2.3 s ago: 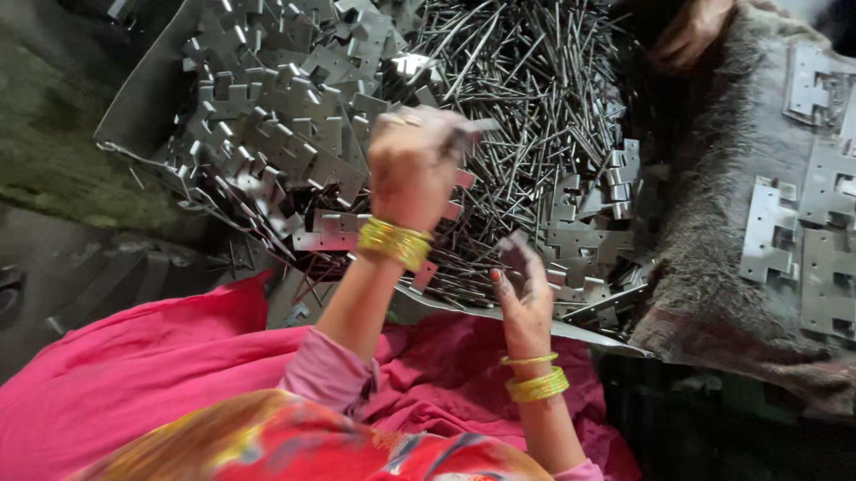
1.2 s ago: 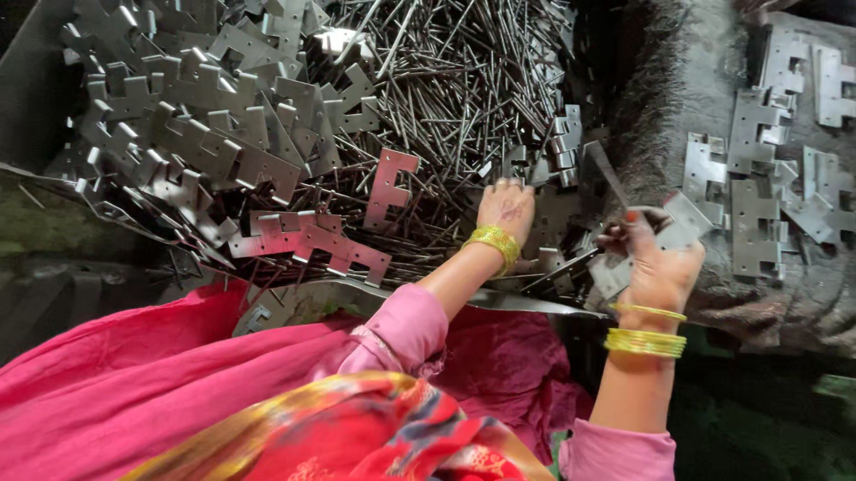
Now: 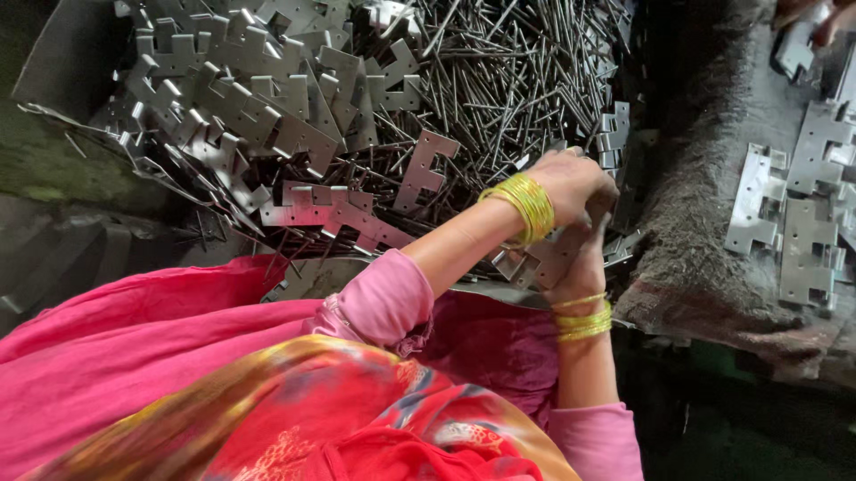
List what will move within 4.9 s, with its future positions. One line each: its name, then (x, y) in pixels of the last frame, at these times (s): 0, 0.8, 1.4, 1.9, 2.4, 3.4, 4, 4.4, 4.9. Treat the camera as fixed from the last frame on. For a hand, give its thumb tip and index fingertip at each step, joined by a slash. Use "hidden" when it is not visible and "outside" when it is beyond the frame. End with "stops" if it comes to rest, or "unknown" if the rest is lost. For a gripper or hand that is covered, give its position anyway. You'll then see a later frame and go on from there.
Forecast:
notched steel hinge leaf: (538, 261) (528, 253) (639, 204) hidden hidden hidden hidden hidden hidden
notched steel hinge leaf: (562, 243) (527, 245) (644, 190) hidden hidden hidden hidden hidden hidden
notched steel hinge leaf: (424, 170) (424, 170) (473, 127) (470, 178) (527, 193) (662, 213) (606, 203) (609, 308) (524, 270)
thin steel hinge pin: hidden hidden hidden hidden hidden hidden (598, 201) (615, 296) (571, 250)
notched steel hinge leaf: hidden hidden hidden hidden hidden hidden (527, 147) (592, 170) (534, 253)
left hand: (588, 223)/(614, 194) (499, 242)/(510, 228) (446, 120)/(439, 106) (446, 183)/(443, 172) (465, 174)/(454, 162) (529, 163)/(539, 148) (531, 141)/(528, 141) (576, 193)/(568, 195) (566, 222)/(570, 203)
right hand: (606, 216)/(559, 195) (532, 262)/(530, 242) (633, 213)/(649, 201) (735, 90)/(780, 81) (526, 151)/(528, 143) (656, 180)/(644, 178) (582, 208)/(590, 201) (632, 287)/(617, 276) (589, 221)/(542, 195)

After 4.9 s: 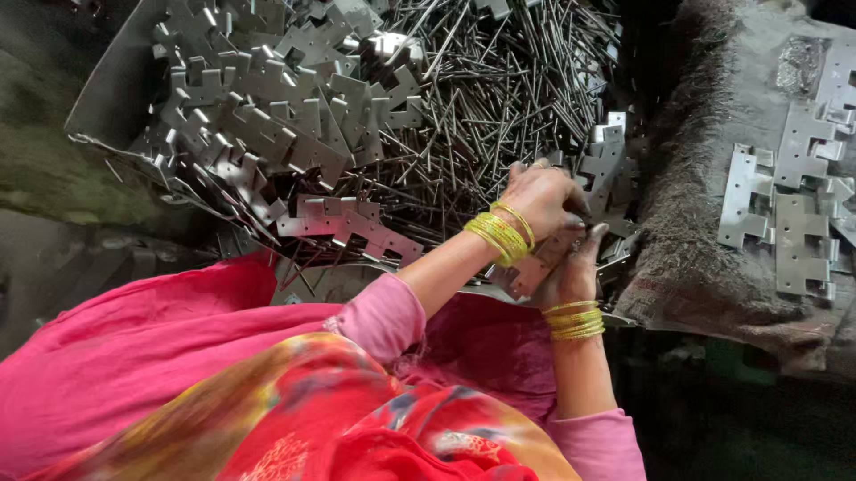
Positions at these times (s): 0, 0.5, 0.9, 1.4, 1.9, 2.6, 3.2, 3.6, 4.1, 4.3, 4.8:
notched steel hinge leaf: (535, 271) (544, 240) (528, 252) (744, 157) hidden hidden hidden hidden hidden hidden hidden
thin steel hinge pin: (584, 254) (542, 211) hidden hidden hidden hidden hidden hidden hidden hidden hidden
notched steel hinge leaf: (546, 257) (540, 227) (526, 245) (751, 151) hidden hidden hidden hidden hidden hidden hidden
notched steel hinge leaf: hidden hidden hidden (337, 113) (565, 147) (548, 146) (607, 259) (583, 245) (551, 238) (567, 224) (544, 226)
thin steel hinge pin: hidden hidden hidden hidden hidden hidden (614, 243) (577, 233) (564, 214) (557, 205) hidden
notched steel hinge leaf: hidden hidden hidden hidden hidden hidden (625, 104) (537, 161) (544, 222) (560, 214) (550, 219)
left hand: (577, 224)/(581, 207) (534, 230)/(518, 216) (503, 253)/(513, 235) (348, 148)/(329, 126) (552, 177)/(562, 166) (475, 172)/(474, 168) (602, 153)/(597, 155) (534, 156)/(536, 131) (552, 202)/(549, 159) (540, 232)/(539, 228) (409, 81)/(411, 86)
right hand: (601, 225)/(554, 200) (574, 208)/(551, 202) (545, 262)/(545, 234) (733, 170)/(780, 176) (717, 160)/(675, 167) (537, 164)/(554, 159) (619, 237)/(604, 230) (581, 220)/(571, 215) (579, 206)/(556, 194) (580, 205)/(587, 192) (547, 243)/(557, 234)

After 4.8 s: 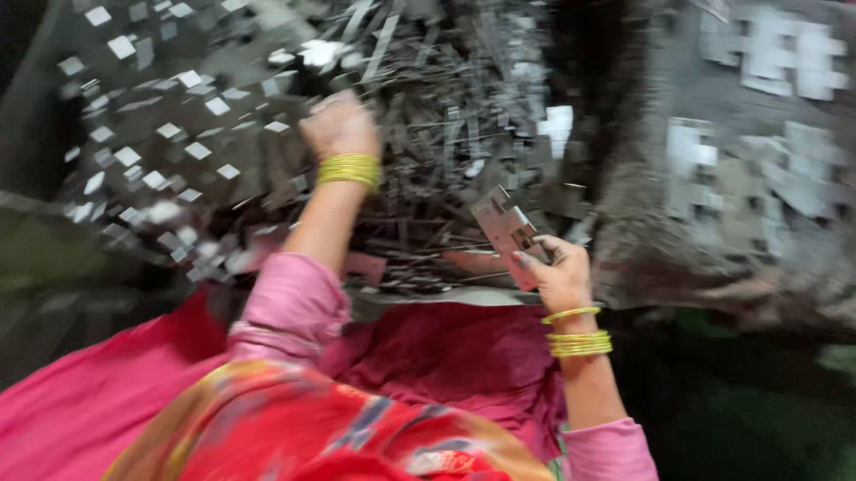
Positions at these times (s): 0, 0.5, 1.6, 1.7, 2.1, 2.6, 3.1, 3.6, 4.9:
notched steel hinge leaf: (510, 238) (720, 90) hidden hidden hidden hidden hidden hidden hidden
notched steel hinge leaf: (514, 230) (729, 84) hidden hidden hidden hidden hidden hidden hidden
notched steel hinge leaf: hidden (358, 89) (536, 131) (538, 132) (699, 131) (553, 254) (521, 249) (510, 232) hidden
thin steel hinge pin: hidden hidden hidden hidden (630, 121) (555, 237) hidden hidden hidden
notched steel hinge leaf: hidden hidden hidden hidden (532, 138) (547, 154) (526, 229) (508, 220) hidden
left hand: (355, 112)/(358, 117) (376, 108)/(361, 82) (429, 188)/(434, 182) (443, 186)/(449, 182) (536, 161)/(529, 134) (533, 156)/(530, 145) (528, 201)/(530, 191) (493, 211)/(481, 189) (444, 86)/(436, 89)
right hand: (515, 254)/(523, 243) (704, 116)/(738, 117) (527, 127)/(528, 130) (529, 128)/(529, 130) (670, 130)/(681, 132) (562, 228)/(552, 218) (558, 204)/(521, 195) (526, 205)/(513, 199) (641, 127)/(622, 136)

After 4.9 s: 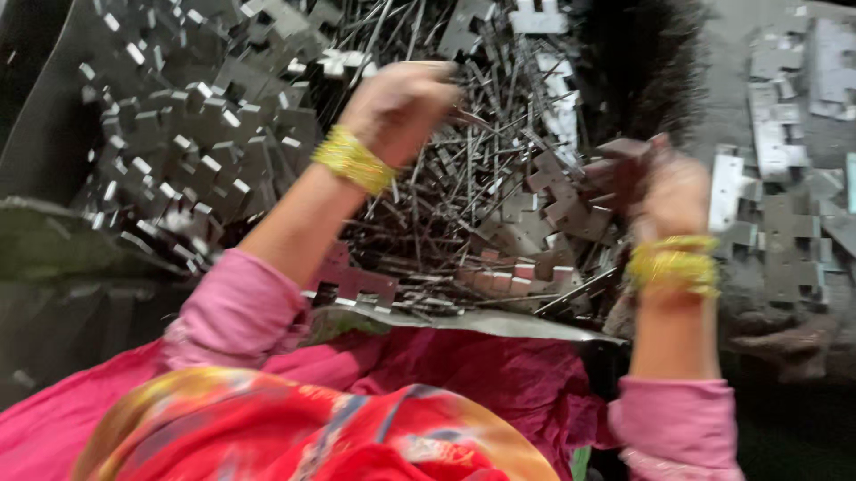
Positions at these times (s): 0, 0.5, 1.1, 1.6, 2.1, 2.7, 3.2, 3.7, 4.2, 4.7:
notched steel hinge leaf: (461, 107) (595, 152) (566, 129) (569, 255) (484, 257) (470, 263) (597, 198) hidden hidden hidden
notched steel hinge leaf: hidden hidden (526, 199) (543, 177) (480, 235) (465, 250) (604, 188) hidden hidden hidden
notched steel hinge leaf: hidden hidden hidden hidden hidden hidden (295, 136) (444, 149) (551, 214) (583, 119)
left hand: (455, 99)/(447, 102) (431, 162)/(443, 143) (519, 209)/(521, 202) (535, 176)/(519, 166) (480, 217)/(472, 189) (446, 254)/(447, 242) (299, 163)/(293, 160) (419, 137)/(421, 129) (503, 276)/(517, 255) (497, 226)/(499, 216)
right hand: (669, 138)/(647, 146) (636, 147)/(616, 121) (555, 131)/(567, 130) (572, 235)/(566, 218) (502, 220)/(476, 212) (482, 263)/(477, 245) (613, 233)/(622, 225) (718, 137)/(740, 117) (564, 187)/(545, 175) (570, 133)/(584, 127)

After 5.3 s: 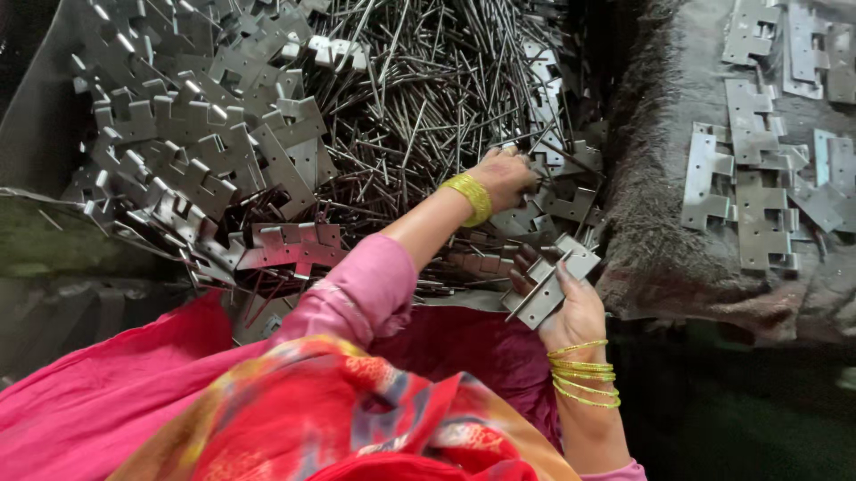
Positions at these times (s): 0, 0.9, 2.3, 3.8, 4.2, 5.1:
notched steel hinge leaf: (555, 285) (506, 230) hidden hidden hidden hidden
thin steel hinge pin: (542, 283) (487, 219) hidden hidden hidden hidden
notched steel hinge leaf: (532, 174) (494, 226) hidden hidden hidden hidden
notched steel hinge leaf: hidden hidden (487, 214) (553, 288) (563, 282) (477, 252)
thin steel hinge pin: hidden hidden hidden (544, 279) (551, 277) (488, 212)
notched steel hinge leaf: hidden hidden hidden hidden (541, 140) (474, 236)
left hand: (523, 201)/(530, 191) (492, 245)/(487, 238) (461, 205)/(461, 202) (484, 188)/(475, 192) (518, 149)/(514, 159) (486, 242)/(471, 215)
right hand: (563, 263)/(550, 248) (506, 220)/(505, 206) (523, 212)/(513, 190) (556, 267)/(546, 249) (559, 268)/(554, 243) (516, 206)/(503, 201)

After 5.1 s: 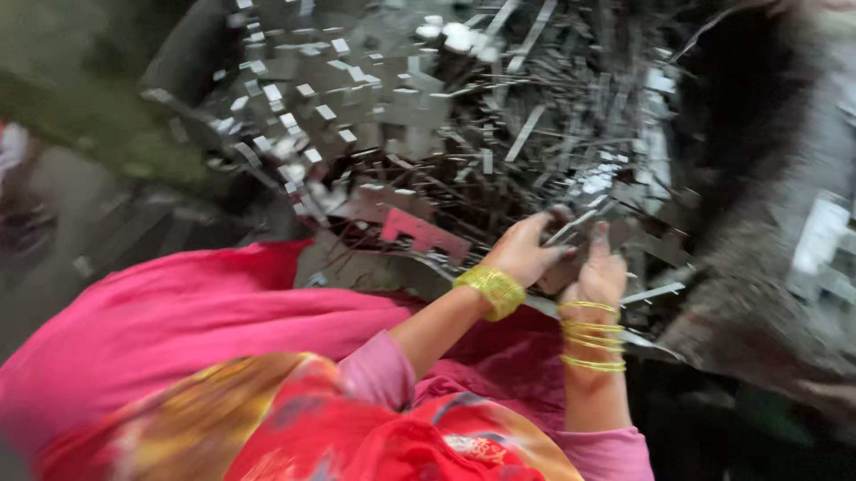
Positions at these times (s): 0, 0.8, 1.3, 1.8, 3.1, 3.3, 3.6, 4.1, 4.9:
notched steel hinge leaf: (575, 247) (825, 187) (843, 149) (843, 149) hidden hidden hidden hidden hidden
notched steel hinge leaf: (572, 234) (842, 182) outside outside hidden hidden hidden hidden hidden
notched steel hinge leaf: hidden (418, 82) (610, 197) (574, 183) (633, 292) (639, 279) (589, 272) (844, 171) hidden
notched steel hinge leaf: hidden hidden hidden hidden (634, 284) (617, 289) (588, 263) outside hidden
left hand: (573, 247)/(562, 220) (457, 100)/(455, 79) (560, 220)/(560, 197) (511, 199)/(511, 190) (650, 263)/(664, 245) (634, 270)/(631, 236) (569, 280)/(575, 266) (588, 268)/(580, 222) (465, 11)/outside
right hand: (607, 225)/(591, 218) (807, 203)/(852, 217) (670, 203)/(649, 207) (559, 198)/(568, 198) (676, 284)/(642, 261) (641, 273)/(632, 258) (613, 263)/(653, 236) (819, 194)/outside (527, 247)/(534, 244)

